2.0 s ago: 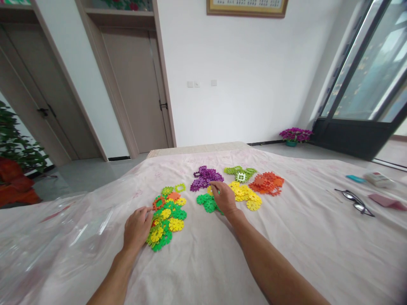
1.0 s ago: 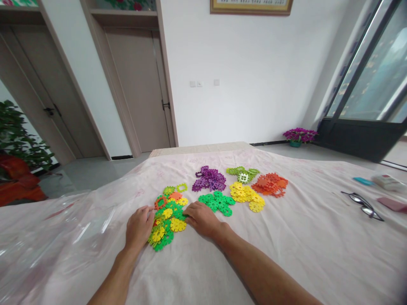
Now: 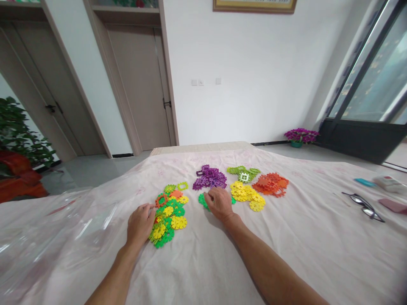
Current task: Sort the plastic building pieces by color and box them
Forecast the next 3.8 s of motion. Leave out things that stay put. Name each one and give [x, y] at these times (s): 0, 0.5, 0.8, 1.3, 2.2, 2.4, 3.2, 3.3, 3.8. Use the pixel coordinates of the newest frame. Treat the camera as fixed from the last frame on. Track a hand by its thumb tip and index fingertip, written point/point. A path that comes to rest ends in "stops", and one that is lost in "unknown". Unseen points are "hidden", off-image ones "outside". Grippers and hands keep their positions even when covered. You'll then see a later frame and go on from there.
yellow snowflake disc: [178, 222] [177, 221] [180, 219] [213, 187] hidden hidden hidden hidden hidden
yellow snowflake disc: hidden hidden hidden [179, 225] [179, 225] [177, 224] [211, 198] stops
right hand: [205, 194]/[210, 203] [180, 227]/[184, 223] [184, 219]/[187, 222] [213, 186]/[210, 183] [178, 230]/[178, 217] [175, 234]/[179, 226] [212, 190]/[208, 189] [210, 191]/[207, 191] [180, 221]/[177, 213]

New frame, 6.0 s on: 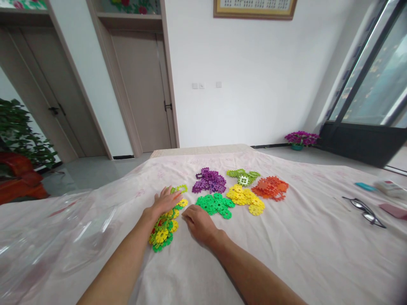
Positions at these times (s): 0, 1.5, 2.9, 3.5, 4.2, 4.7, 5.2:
yellow snowflake disc: hidden hidden hidden hidden hidden [184, 216] [200, 200]
left hand: [181, 196]/[181, 191] [170, 241]/[166, 212] [151, 216]/[152, 209] stops
right hand: [186, 218]/[182, 220] [236, 182]/[240, 176] [184, 220]/[178, 215] [181, 220]/[177, 210] [190, 215]/[183, 209] [185, 220]/[179, 217] [204, 197]/[200, 194]

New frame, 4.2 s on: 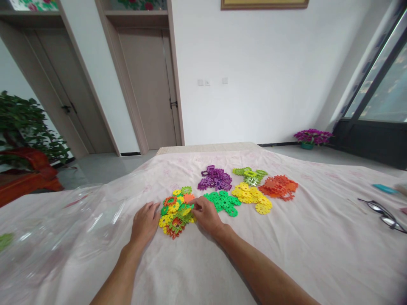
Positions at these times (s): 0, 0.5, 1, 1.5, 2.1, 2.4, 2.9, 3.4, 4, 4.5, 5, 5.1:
yellow snowflake disc: hidden [190, 212] [207, 197] [213, 202] stops
lime toothed square plate: [185, 209] [184, 213] [184, 213] [184, 211] [186, 215] [185, 213] [210, 188] hidden hidden hidden hidden hidden
lime toothed frame piece: [177, 224] [177, 224] [177, 224] [177, 224] [177, 224] [177, 224] [177, 224] [178, 222] [203, 197] hidden hidden hidden
left hand: [158, 210]/[159, 204] [158, 211]/[159, 204] [158, 210]/[159, 204] [175, 218]/[173, 199] [177, 221]/[178, 204] [174, 218]/[179, 205] [175, 215]/[179, 205] [172, 213]/[174, 210] [172, 208]/[173, 200] [169, 209]/[172, 205] stops
right hand: [197, 211]/[189, 205] [191, 216]/[185, 213] [210, 194]/[206, 191] [189, 213]/[188, 212] [190, 210]/[188, 208] [188, 210]/[189, 215] [211, 188]/[212, 192] [232, 180]/[238, 177] [197, 203]/[198, 204] [247, 181]/[247, 176] [246, 183]/[247, 186] [244, 182]/[246, 181]

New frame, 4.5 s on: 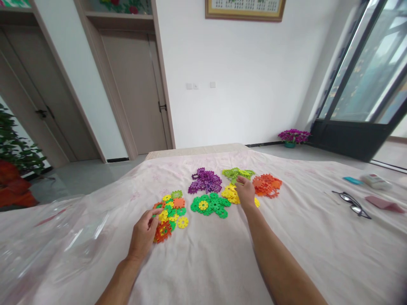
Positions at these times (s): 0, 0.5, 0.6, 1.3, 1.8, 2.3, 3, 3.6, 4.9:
left hand: [158, 216]/[161, 211] [157, 216]/[161, 211] [157, 216]/[161, 210] [157, 217]/[161, 211] [156, 217]/[161, 212] [144, 215]/[148, 210] [146, 215]/[150, 211] [147, 216]/[151, 211] [150, 215]/[154, 208]
right hand: [235, 181]/[235, 176] [235, 184]/[236, 186] [233, 182]/[235, 182] [247, 184]/[247, 187] [223, 203]/[222, 205] [195, 211]/[197, 212] [200, 204]/[202, 202] [203, 197]/[202, 198] [188, 197]/[186, 198]

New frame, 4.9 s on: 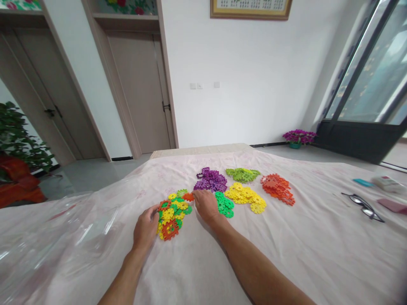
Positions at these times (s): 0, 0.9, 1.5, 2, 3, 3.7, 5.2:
orange toothed square frame: [170, 230] [170, 230] [169, 229] [188, 199] hidden hidden hidden
yellow snowflake disc: hidden hidden hidden hidden [183, 205] [183, 205] [195, 196]
right hand: [194, 196]/[192, 197] [237, 177]/[239, 175] [171, 234]/[173, 217] [191, 198]/[190, 198] [193, 198]/[192, 195] unknown

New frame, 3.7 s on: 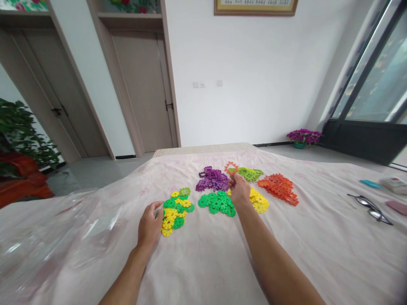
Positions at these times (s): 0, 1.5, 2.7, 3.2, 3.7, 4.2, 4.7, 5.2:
yellow snowflake disc: [186, 203] [198, 195] hidden hidden hidden hidden hidden hidden
green snowflake disc: [189, 208] [189, 208] [190, 211] [197, 204] hidden hidden hidden hidden
green snowflake disc: hidden hidden hidden [180, 211] [180, 211] [181, 212] [180, 212] [191, 202]

